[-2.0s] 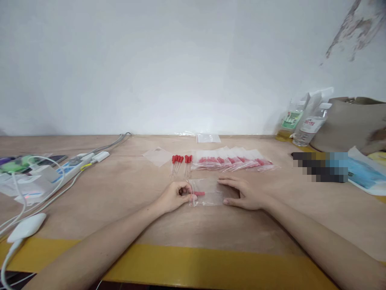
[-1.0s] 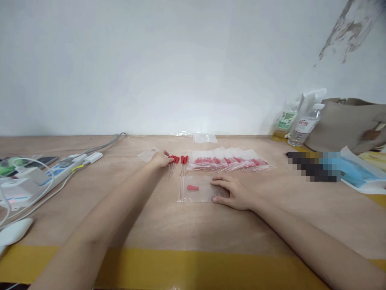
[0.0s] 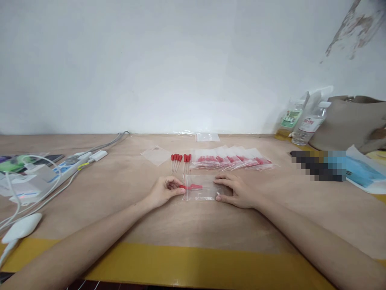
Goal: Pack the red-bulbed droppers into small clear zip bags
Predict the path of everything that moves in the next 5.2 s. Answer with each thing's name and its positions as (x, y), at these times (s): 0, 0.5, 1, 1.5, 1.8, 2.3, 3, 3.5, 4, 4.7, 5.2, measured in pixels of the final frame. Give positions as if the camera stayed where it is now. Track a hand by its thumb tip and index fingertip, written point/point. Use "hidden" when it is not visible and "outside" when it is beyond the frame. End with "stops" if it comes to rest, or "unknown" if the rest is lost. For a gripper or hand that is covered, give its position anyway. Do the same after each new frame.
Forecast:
red-bulbed dropper: (188, 190) (202, 190) (201, 194) stops
red-bulbed dropper: (173, 164) (173, 164) (173, 162) (169, 170) (174, 177) (183, 184) (197, 187) stops
red-bulbed dropper: (176, 164) (176, 164) (176, 164) (176, 164) (176, 164) (176, 164) (176, 164) (177, 163) (177, 163) (171, 178) (178, 181)
left hand: (186, 191)/(183, 188) (191, 190)/(185, 188) (175, 157)/(174, 156) (167, 160)/(163, 160) (170, 170)/(164, 171) (183, 185)/(178, 181) (183, 183)/(183, 177) (179, 156)/(176, 156) (181, 157)/(177, 157) (167, 171)/(162, 171) (174, 178)/(168, 178)
right hand: (219, 199)/(213, 182) (217, 200)/(211, 182) (218, 191)/(210, 183) (217, 192)/(210, 183) (218, 192)/(211, 183) (214, 195)/(208, 183) stops

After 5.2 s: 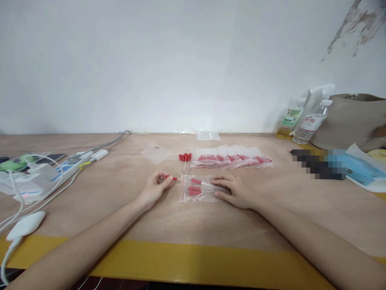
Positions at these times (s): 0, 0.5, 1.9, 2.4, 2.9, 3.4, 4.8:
red-bulbed dropper: (179, 180) (191, 180) (198, 185) (198, 185) (198, 185) (198, 185) hidden
red-bulbed dropper: (181, 163) (181, 163) (174, 159) (167, 174) (168, 173) (184, 181) (189, 183)
left hand: (174, 177)/(169, 177) (190, 181)/(183, 178) (174, 153)/(173, 151) (164, 170)/(160, 168) (166, 172)/(162, 170) (181, 183)/(179, 177) (182, 185)/(185, 182)

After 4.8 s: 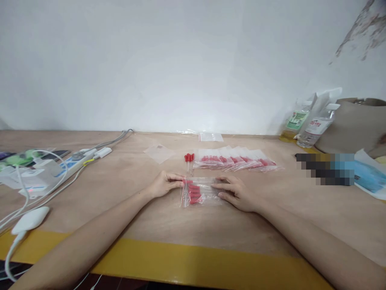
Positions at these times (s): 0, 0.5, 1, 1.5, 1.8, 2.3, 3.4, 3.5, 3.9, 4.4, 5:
clear zip bag: (201, 192) (200, 191) (200, 194) (202, 200) (202, 199) (201, 202) (203, 203) (203, 204) (204, 197) (202, 195) (171, 166)
left hand: (185, 185)/(187, 182) (184, 183)/(186, 180) (186, 183)/(184, 188) (186, 189)/(187, 187) (187, 185)/(184, 187) (190, 188)/(192, 183) (189, 186)/(192, 185) (189, 187)/(191, 185) (188, 184)/(187, 185) (190, 193)/(189, 182) (170, 169)/(169, 165)
right hand: (220, 195)/(212, 186) (220, 199)/(213, 190) (221, 201)/(215, 182) (223, 205)/(213, 185) (215, 191)/(212, 182) (217, 191)/(213, 187) (220, 192)/(214, 181) (220, 190)/(217, 178) (219, 182)/(221, 181) (216, 191)/(219, 180) (218, 187)/(217, 180)

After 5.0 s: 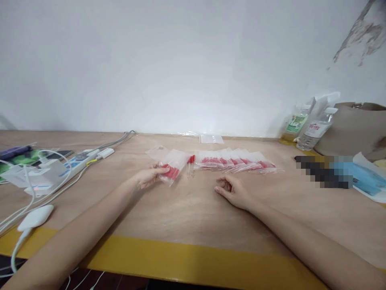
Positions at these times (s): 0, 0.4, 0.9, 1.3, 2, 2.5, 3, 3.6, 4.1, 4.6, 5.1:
clear zip bag: (173, 167) (179, 159) stops
clear zip bag: (158, 153) (158, 153) (155, 150) (192, 175) (214, 193) (223, 188) (219, 182) (221, 182) (219, 182) stops
red-bulbed dropper: (187, 164) (187, 164) (187, 164) (187, 164) (187, 164) (187, 164) (187, 164) (187, 164) (187, 164) (179, 157) (186, 172)
left hand: (172, 170)/(171, 166) (175, 155)/(171, 158) (151, 152)/(152, 156) (181, 169)/(178, 179) (192, 170)/(198, 177) (196, 185)/(192, 168) (196, 187)/(202, 182) (196, 204)/(207, 188) (192, 156)/(186, 157) (179, 147)/(178, 148) (182, 166)/(178, 166)
right hand: (218, 188)/(218, 181) (218, 189)/(218, 183) (219, 189)/(218, 184) (220, 184)/(219, 181) (221, 186)/(213, 173) (235, 181)/(228, 173) (216, 197)/(211, 182) (220, 194)/(214, 177) stops

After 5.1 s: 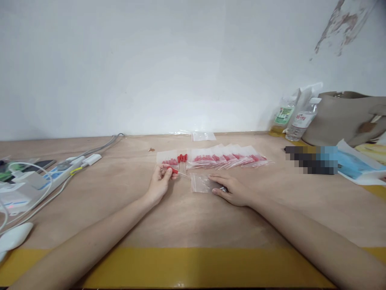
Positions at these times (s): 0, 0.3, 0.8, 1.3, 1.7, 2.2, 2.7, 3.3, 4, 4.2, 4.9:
red-bulbed dropper: (179, 173) (202, 184) stops
red-bulbed dropper: (179, 164) (179, 164) (179, 164) (180, 163) (170, 167) (186, 182) (198, 185) stops
red-bulbed dropper: (182, 164) (182, 164) (182, 164) (182, 164) (182, 164) (182, 164) (182, 164) (182, 163) (177, 152) (171, 164) (172, 182)
left hand: (174, 168)/(170, 167) (196, 187)/(192, 183) (190, 179)/(188, 179) (183, 160)/(180, 158) (169, 159)/(163, 158) (188, 184)/(180, 182) (189, 181)/(187, 186) (180, 159)/(178, 160) (178, 148)/(175, 148) (169, 159)/(162, 151) (170, 178)/(164, 173)

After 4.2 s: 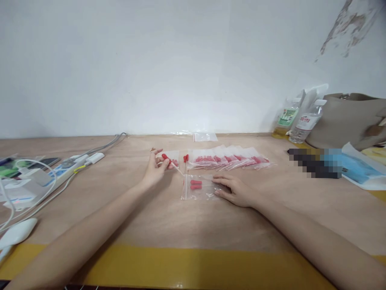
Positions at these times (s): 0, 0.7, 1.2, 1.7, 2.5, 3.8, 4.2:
red-bulbed dropper: (172, 164) (173, 181) (197, 191) (203, 189) (199, 189) stops
red-bulbed dropper: (185, 164) (185, 164) (185, 164) (185, 164) (178, 161) (194, 190) (189, 191)
left hand: (170, 158)/(163, 150) (171, 178)/(166, 173) (188, 194)/(191, 192) (189, 188)/(185, 192) (182, 156)/(181, 153) (185, 190)/(185, 187) (184, 190)/(182, 187)

